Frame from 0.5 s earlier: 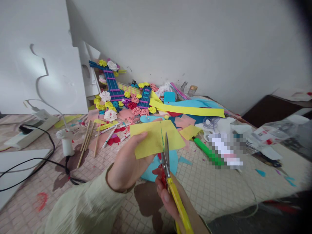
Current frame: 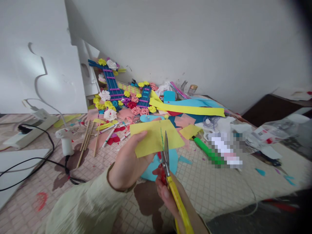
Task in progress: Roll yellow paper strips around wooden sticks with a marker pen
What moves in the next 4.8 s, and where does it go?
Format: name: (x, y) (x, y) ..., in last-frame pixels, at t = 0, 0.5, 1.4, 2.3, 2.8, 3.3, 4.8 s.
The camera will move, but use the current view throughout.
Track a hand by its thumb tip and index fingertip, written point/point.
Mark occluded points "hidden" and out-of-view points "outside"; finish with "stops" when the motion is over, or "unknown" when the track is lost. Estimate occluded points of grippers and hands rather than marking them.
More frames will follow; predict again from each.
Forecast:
right hand: (160, 185)/(153, 174) (161, 184)/(155, 176) (161, 182)/(152, 178) (161, 182)/(153, 183) (161, 182)/(154, 187) (161, 183)/(158, 193) (162, 182)/(155, 190)

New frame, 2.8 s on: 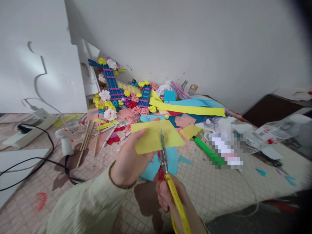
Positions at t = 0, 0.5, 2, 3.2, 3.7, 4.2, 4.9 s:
yellow paper strip: (156, 136) (157, 136) (157, 138) (160, 143) (161, 146) (168, 150) (167, 149)
scissors with yellow and red handles: (166, 173) (166, 173) (167, 174) hidden hidden (177, 176) (178, 174)
left hand: (146, 127)/(156, 120) (146, 128)/(156, 119) (147, 131)/(156, 121) (153, 135)/(161, 120) (155, 139)/(164, 128) (161, 144)/(172, 137) (160, 142)/(170, 137)
right hand: (161, 183)/(154, 188) (161, 183)/(159, 193) (163, 183)/(155, 190) unknown

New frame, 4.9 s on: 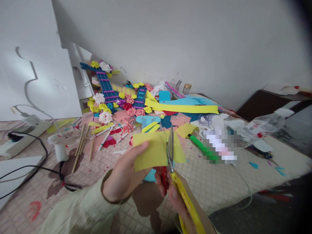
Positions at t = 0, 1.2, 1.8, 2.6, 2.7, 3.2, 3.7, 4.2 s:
scissors with yellow and red handles: (172, 172) (171, 171) (170, 169) (168, 170) (168, 170) (168, 169) stops
left hand: (151, 142)/(160, 137) (152, 143)/(159, 138) (146, 136)/(159, 131) (146, 139)/(156, 133) (146, 138)/(157, 133) (146, 138)/(157, 133) (145, 138)/(156, 133) (146, 137)/(155, 131)
right hand: (164, 183)/(148, 168) (167, 177)/(156, 177) (165, 176)/(155, 178) (165, 176)/(153, 178) (164, 177)/(153, 179) (163, 174)/(154, 179) (161, 176)/(155, 182) (160, 174)/(158, 186)

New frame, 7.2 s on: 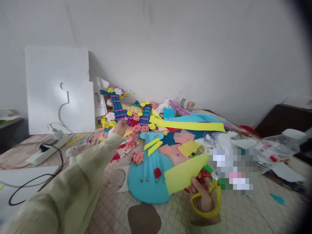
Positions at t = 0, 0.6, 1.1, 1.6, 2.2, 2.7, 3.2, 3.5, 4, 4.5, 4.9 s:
yellow paper strip: (186, 173) (175, 177) (152, 176) (150, 153) (126, 130) (119, 126) (132, 133) (135, 134) (136, 135) stops
scissors with yellow and red handles: (209, 185) (208, 202) (200, 190) (196, 165) (172, 150) (157, 157) (145, 163) (146, 163) stops
left hand: (128, 120)/(130, 117) (166, 222)/(169, 194) (137, 184)/(140, 168) (141, 153)/(142, 140) (120, 131)/(124, 120) (112, 127)/(116, 118) (125, 132)/(127, 122) (125, 134)/(128, 123) (127, 136)/(131, 125) (128, 136)/(131, 127) (127, 137)/(131, 129)
right hand: (191, 177)/(197, 179) (179, 188)/(188, 190) (177, 178)/(185, 181) (174, 156)/(180, 160) (158, 146)/(159, 153) unknown

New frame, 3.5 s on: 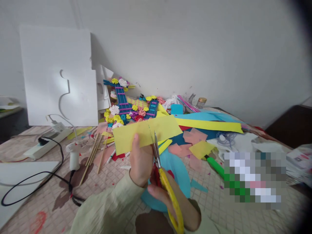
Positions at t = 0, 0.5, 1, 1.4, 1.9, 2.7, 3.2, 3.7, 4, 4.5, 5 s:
left hand: (136, 133)/(139, 119) (138, 134)/(143, 122) (139, 135)/(143, 124) (138, 136)/(143, 127) (138, 137)/(145, 128) (138, 136)/(141, 122) stops
right hand: (147, 189)/(148, 179) (148, 185)/(149, 177) (149, 183)/(151, 176) (150, 182)/(150, 176) (150, 180)/(152, 178) (152, 178)/(156, 181) (152, 178)/(155, 181) (151, 173)/(157, 182) (151, 172)/(157, 181) (149, 173)/(158, 182) (148, 174)/(156, 182)

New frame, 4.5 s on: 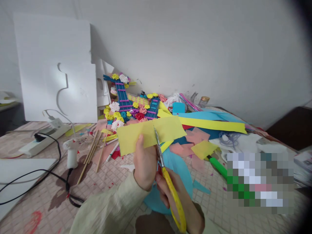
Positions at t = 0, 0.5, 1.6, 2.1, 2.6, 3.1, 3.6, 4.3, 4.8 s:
yellow paper strip: (151, 134) (150, 134) (153, 134) (158, 138) (161, 139) (161, 139) (161, 139) (163, 140) (163, 141)
scissors with yellow and red handles: (163, 168) (163, 167) (165, 168) (169, 167) stops
left hand: (140, 133)/(145, 120) (140, 133)/(145, 120) (145, 133)/(147, 120) (147, 137)/(148, 123) (148, 138)/(150, 124) (149, 137)/(149, 125) (148, 138)/(150, 125) (150, 138)/(154, 127) (150, 138)/(153, 127)
right hand: (152, 174)/(160, 183) (150, 175)/(158, 183) (156, 174)/(161, 185) (161, 172)/(163, 182) (162, 169)/(164, 181) stops

